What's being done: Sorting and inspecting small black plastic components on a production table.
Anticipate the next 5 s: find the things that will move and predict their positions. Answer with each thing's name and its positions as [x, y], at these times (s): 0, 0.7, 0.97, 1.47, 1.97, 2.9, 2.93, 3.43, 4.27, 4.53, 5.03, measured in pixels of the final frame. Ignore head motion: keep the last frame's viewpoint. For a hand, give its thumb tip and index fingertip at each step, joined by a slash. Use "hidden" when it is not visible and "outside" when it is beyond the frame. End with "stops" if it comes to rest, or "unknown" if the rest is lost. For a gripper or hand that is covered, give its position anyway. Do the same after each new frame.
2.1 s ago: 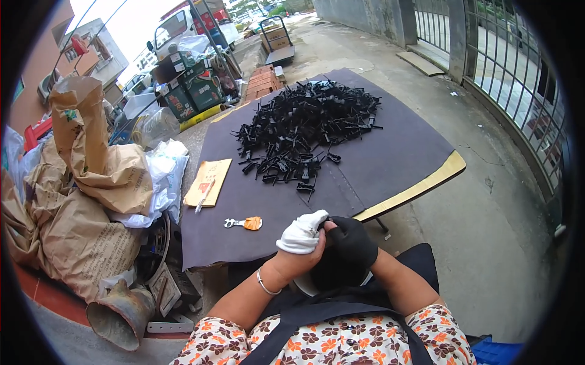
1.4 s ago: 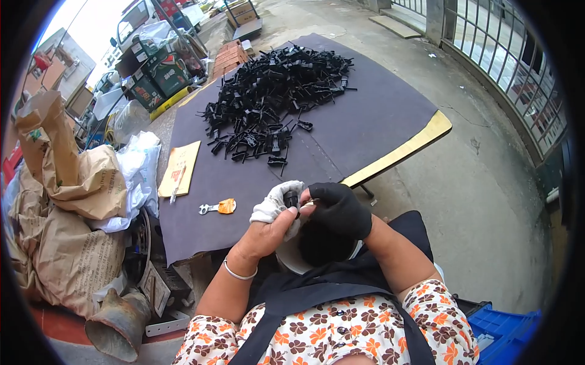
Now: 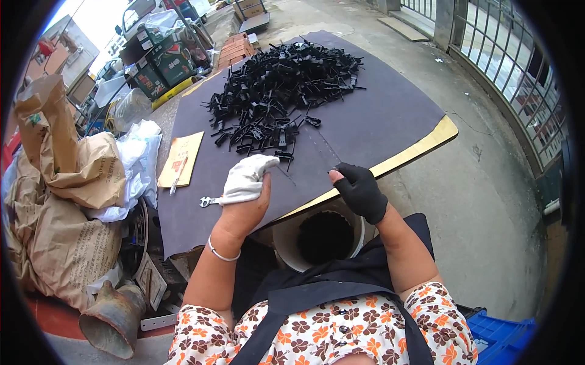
small black plastic component: [282, 157] [319, 187] [313, 179] [319, 167] [317, 167] [312, 168] [312, 168] [304, 166] hidden hidden hidden
left hand: [272, 175]/[279, 163] [306, 192]/[314, 180] [318, 187]/[323, 172] [321, 177]/[328, 151] [313, 176]/[327, 150] [312, 179]/[324, 166] [312, 179]/[323, 166] [307, 176]/[312, 166] [284, 153]/[276, 127] [291, 160]/[294, 139] [292, 152]/[291, 130]
right hand: [332, 174]/[338, 183] [327, 177]/[326, 177] [314, 196]/[317, 196] [321, 173]/[327, 174] [318, 168]/[319, 169] [320, 175]/[325, 168] [320, 175]/[325, 170] [311, 171]/[312, 172] [331, 172]/[334, 180] [329, 173]/[332, 178] [327, 171]/[330, 173]

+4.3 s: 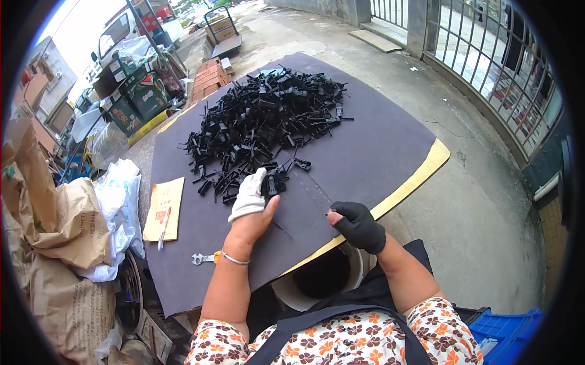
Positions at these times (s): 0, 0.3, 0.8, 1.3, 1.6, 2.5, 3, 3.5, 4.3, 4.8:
small black plastic component: hidden [284, 196] [282, 191] [279, 189] [270, 190] [60, 181] [265, 223] [301, 224] hidden hidden
left hand: [275, 197]/[265, 170] [284, 204]/[284, 181] [285, 197]/[282, 174] [283, 192]/[277, 172] [276, 188]/[275, 175] [50, 181]/[52, 173] [260, 209]/[270, 203] [306, 213]/[316, 208] [320, 246]/[323, 224] [322, 243]/[321, 221]
right hand: [329, 216]/[332, 223] [327, 218]/[331, 222] [325, 215]/[328, 216] [325, 219]/[329, 218] [324, 217]/[327, 214] [313, 213]/[314, 210] [316, 225]/[317, 215] [319, 227]/[317, 222] [316, 243]/[313, 235] [319, 242]/[312, 234]

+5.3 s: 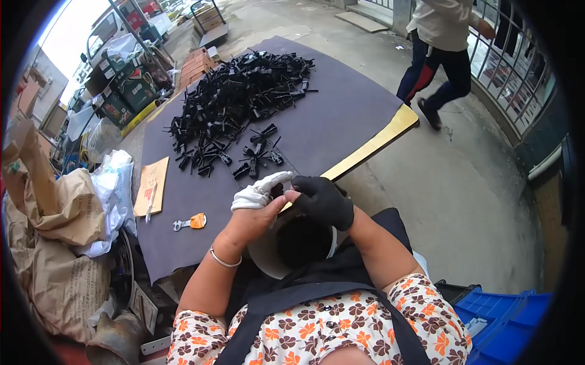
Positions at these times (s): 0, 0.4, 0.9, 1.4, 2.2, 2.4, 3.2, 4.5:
small black plastic component: [277, 191] [284, 199] [275, 196] [263, 188] [273, 204] [267, 218] hidden hidden
small black plastic component: [254, 169] [254, 169] [254, 169] [254, 169] [254, 169] [254, 169] [264, 178] [277, 192]
left hand: [290, 196]/[285, 175] [286, 206]/[292, 183] [283, 205]/[283, 176] [268, 195]/[269, 174] [276, 212]/[277, 198] [269, 223]/[269, 208] [263, 186]/[264, 168] [279, 201]/[285, 177]
right hand: [291, 191]/[293, 195] [289, 201]/[283, 196] [288, 194]/[283, 195] [286, 206]/[287, 199] [278, 207]/[275, 210] [273, 216]/[273, 221] [285, 188]/[292, 181] [283, 194]/[287, 196]

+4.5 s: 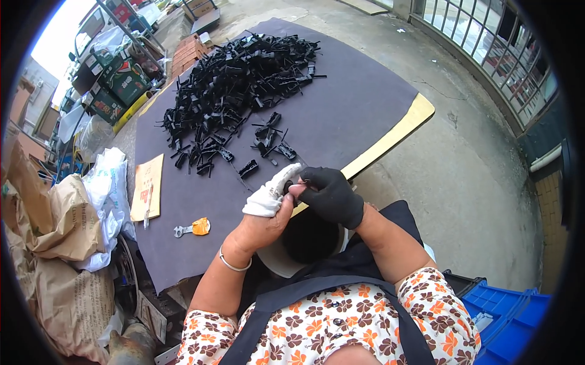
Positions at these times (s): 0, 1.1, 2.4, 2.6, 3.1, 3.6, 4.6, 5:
small black plastic component: [249, 169] [249, 169] [249, 169] [250, 167] [244, 170] [224, 161] hidden hidden
small black plastic component: [289, 187] [269, 186] [297, 226] hidden hidden hidden hidden hidden
thin metal blade tool: [300, 182] [301, 199] hidden hidden hidden hidden hidden hidden
left hand: [290, 197]/[297, 169] [279, 194]/[280, 163] [280, 210]/[276, 191] [254, 172]/[250, 157] [251, 177]/[249, 167] [245, 202]/[240, 189] [263, 220]/[260, 208] [263, 211]/[263, 195]
right hand: [295, 188]/[299, 190] [299, 204]/[297, 196] [298, 193]/[300, 200] [296, 188]/[303, 197] [332, 113]/[332, 116] [269, 23]/[271, 23] [262, 50]/[273, 40] [262, 37]/[276, 35]

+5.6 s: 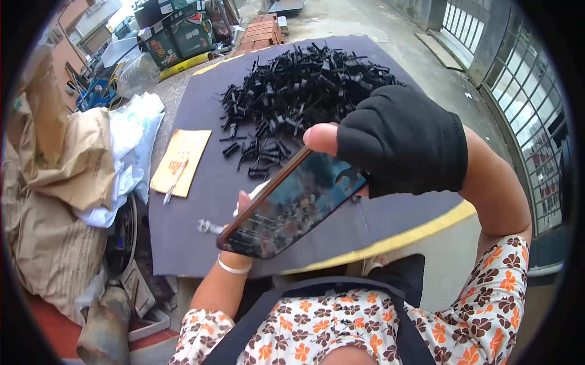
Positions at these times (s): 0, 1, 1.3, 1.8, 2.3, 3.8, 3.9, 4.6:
smartphone in reddish case: [292, 201] [217, 292] [264, 273] [301, 282] [295, 277] [175, 234] stops
small black plastic component: hidden [305, 192] [305, 192] [305, 192] [305, 192] [329, 200] [335, 205] [328, 224]
thin metal blade tool: hidden hidden hidden hidden hidden [340, 230] [340, 230] [344, 217]
left hand: [246, 204]/[278, 192] [179, 289]/[241, 258] [232, 277]/[275, 253] [276, 265]/[315, 268] [267, 274]/[308, 259] [329, 206]/[328, 194] [330, 207]/[331, 196] [334, 231]/[341, 209]
right hand: [364, 178]/[312, 131] [339, 217]/[339, 203] [330, 229]/[332, 197] [330, 238]/[322, 239] [342, 212]/[335, 220] [325, 229]/[334, 220] [326, 228]/[334, 220] [332, 215]/[339, 214]

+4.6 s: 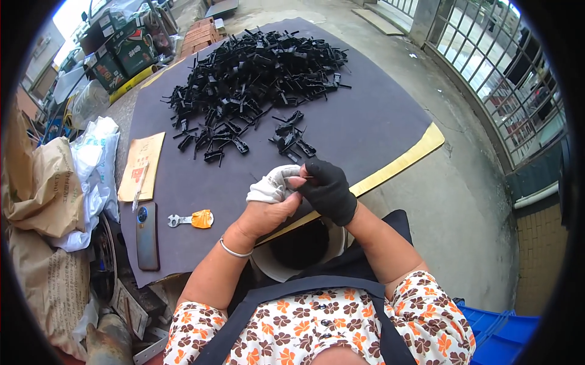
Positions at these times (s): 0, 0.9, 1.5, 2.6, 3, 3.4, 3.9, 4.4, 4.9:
small black plastic component: [291, 185] [270, 181] [280, 188] hidden hidden hidden hidden hidden hidden
small black plastic component: [306, 149] [306, 149] [306, 149] [295, 191] [287, 199] [279, 194] [265, 183] [282, 194] [276, 195]
thin metal blade tool: [306, 178] [298, 183] [298, 185] [306, 185] [302, 184] [291, 185] [300, 197] [300, 195] hidden
left hand: [300, 193]/[302, 171] [279, 183]/[276, 162] [287, 197]/[292, 181] [288, 200]/[291, 183] [288, 202]/[288, 184] [282, 200]/[282, 182] [273, 190]/[270, 169] [283, 201]/[288, 178] [282, 206]/[285, 191]
right hand: [294, 179]/[301, 176] [295, 192]/[295, 187] [297, 193]/[295, 188] [299, 199]/[301, 185] [291, 192]/[301, 190] [288, 192]/[290, 195] [295, 203]/[295, 193] [298, 202]/[297, 195] [287, 200]/[286, 200]

